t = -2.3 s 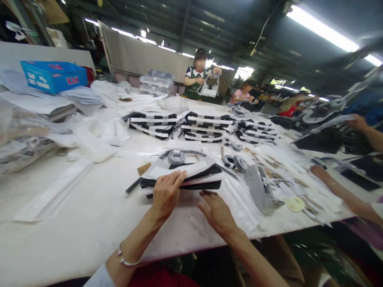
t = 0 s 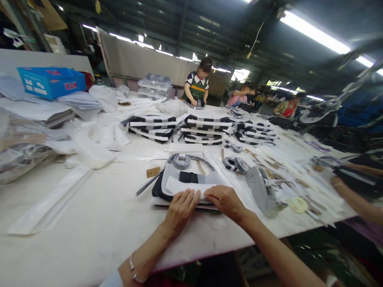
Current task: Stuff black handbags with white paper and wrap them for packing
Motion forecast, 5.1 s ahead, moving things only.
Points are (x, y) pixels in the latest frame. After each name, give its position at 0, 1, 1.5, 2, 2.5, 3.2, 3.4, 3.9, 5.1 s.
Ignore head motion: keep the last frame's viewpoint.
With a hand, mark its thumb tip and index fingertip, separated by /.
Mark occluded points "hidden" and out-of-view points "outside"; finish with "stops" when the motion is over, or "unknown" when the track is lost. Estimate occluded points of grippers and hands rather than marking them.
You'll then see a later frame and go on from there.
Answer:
black handbag with white padding: (186, 183) (192, 185) stops
translucent white wrapping strip: (203, 187) (210, 202) (210, 210) (209, 200) (204, 202) (205, 221) (206, 226) (206, 210) (204, 194)
left hand: (193, 203)/(200, 193) (191, 201)/(203, 194) (190, 200)/(202, 193) (192, 204)/(202, 197) (199, 213)/(204, 200) (203, 204)/(202, 205) (203, 205)/(203, 205) (203, 205)/(203, 204) (202, 201)/(202, 202)
right hand: (207, 195)/(203, 196) (217, 229)/(214, 231) (214, 224)/(212, 216) (214, 205)/(212, 206) (208, 206)/(205, 203) (217, 263)/(208, 238) (213, 255)/(206, 247) (215, 234)/(209, 237) (204, 191)/(206, 197)

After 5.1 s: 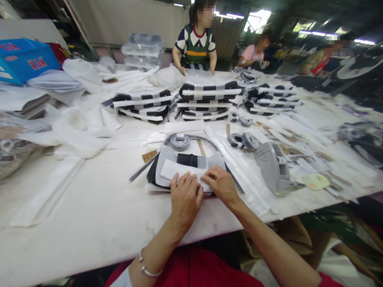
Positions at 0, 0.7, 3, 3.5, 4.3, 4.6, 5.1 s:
left hand: (200, 187)/(200, 187) (196, 192)/(205, 185) (194, 194)/(206, 185) (197, 197)/(207, 186) stops

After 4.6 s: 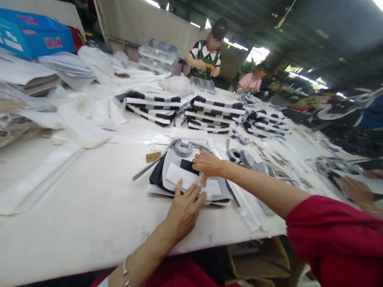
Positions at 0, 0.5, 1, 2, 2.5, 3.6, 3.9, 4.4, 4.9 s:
left hand: (199, 207)/(207, 195) (199, 206)/(208, 195) (191, 202)/(202, 198) (162, 171)/(166, 160) (159, 170)/(165, 165) (158, 192)/(178, 183) (159, 194)/(174, 183) (164, 190)/(176, 183) (167, 191)/(179, 181)
right hand: (202, 178)/(200, 170) (206, 182)/(203, 182) (200, 196)/(195, 187) (183, 180)/(181, 171) (177, 185)/(176, 175) (171, 196)/(173, 176) (187, 199)/(194, 173) (195, 204)/(201, 182) (184, 190)/(181, 180)

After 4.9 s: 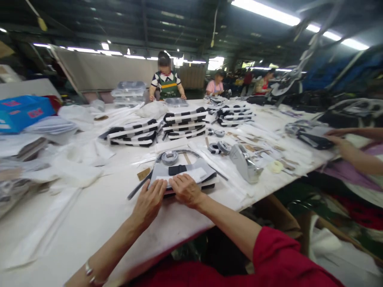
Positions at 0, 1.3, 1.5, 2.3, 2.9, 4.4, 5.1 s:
black handbag with white padding: (181, 175) (169, 176) (168, 174) (162, 169) (167, 170) (174, 181) (174, 182)
translucent white wrapping strip: (193, 171) (181, 179) (179, 176) (168, 168) (174, 171) hidden hidden
translucent white wrapping strip: hidden (231, 185) (230, 183) (178, 228) (177, 217) (174, 166) (169, 171)
left hand: (160, 193)/(168, 182) (148, 194)/(151, 180) (147, 194)/(148, 181) (140, 195)/(139, 182) (142, 195)/(143, 183) (169, 198)/(172, 189) (167, 197)/(172, 189)
right hand: (174, 188)/(171, 182) (233, 176)/(233, 178) (233, 173)/(234, 175) (194, 187)/(197, 178) (185, 203)/(180, 191) (172, 167)/(173, 165) (170, 166)/(171, 167)

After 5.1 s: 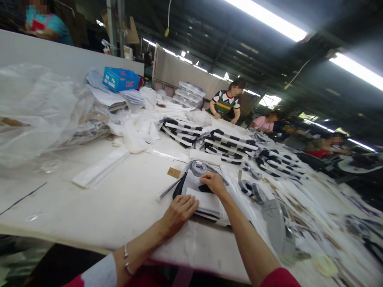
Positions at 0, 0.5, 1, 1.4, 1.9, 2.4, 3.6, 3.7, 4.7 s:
black handbag with white padding: (204, 198) (206, 196) (209, 199) (212, 202) (210, 200) (209, 203) (213, 202) stops
translucent white wrapping strip: (197, 182) (203, 170) (199, 194) (200, 197) (192, 192) (197, 201) (199, 203) (199, 203) (194, 232)
left hand: (192, 208)/(199, 202) (192, 208)/(198, 203) (192, 209)/(198, 203) (192, 210)/(199, 203) (192, 210)/(199, 203) (191, 209)/(198, 203) (192, 210)/(198, 207) (191, 210)/(197, 208) (197, 214)/(197, 212)
right hand: (202, 178)/(202, 179) (211, 155)/(211, 158) (204, 201)/(202, 202) (204, 217)/(198, 216) (189, 190)/(187, 181) (193, 179)/(192, 175) (203, 217)/(198, 215) (204, 218)/(198, 217) (197, 265)/(192, 257)

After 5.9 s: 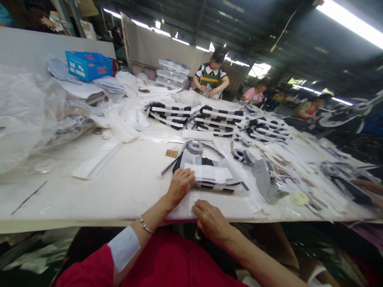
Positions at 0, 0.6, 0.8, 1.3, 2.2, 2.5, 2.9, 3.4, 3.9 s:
translucent white wrapping strip: (194, 199) (189, 200) (188, 196) (186, 202) (192, 190) (194, 179) (196, 172) stops
right hand: (202, 219)/(195, 216) (197, 211)/(183, 205) (197, 204)/(185, 197) (190, 202)/(186, 205) (196, 192)/(193, 196) (197, 178)/(196, 181) (196, 170)/(197, 173) stops

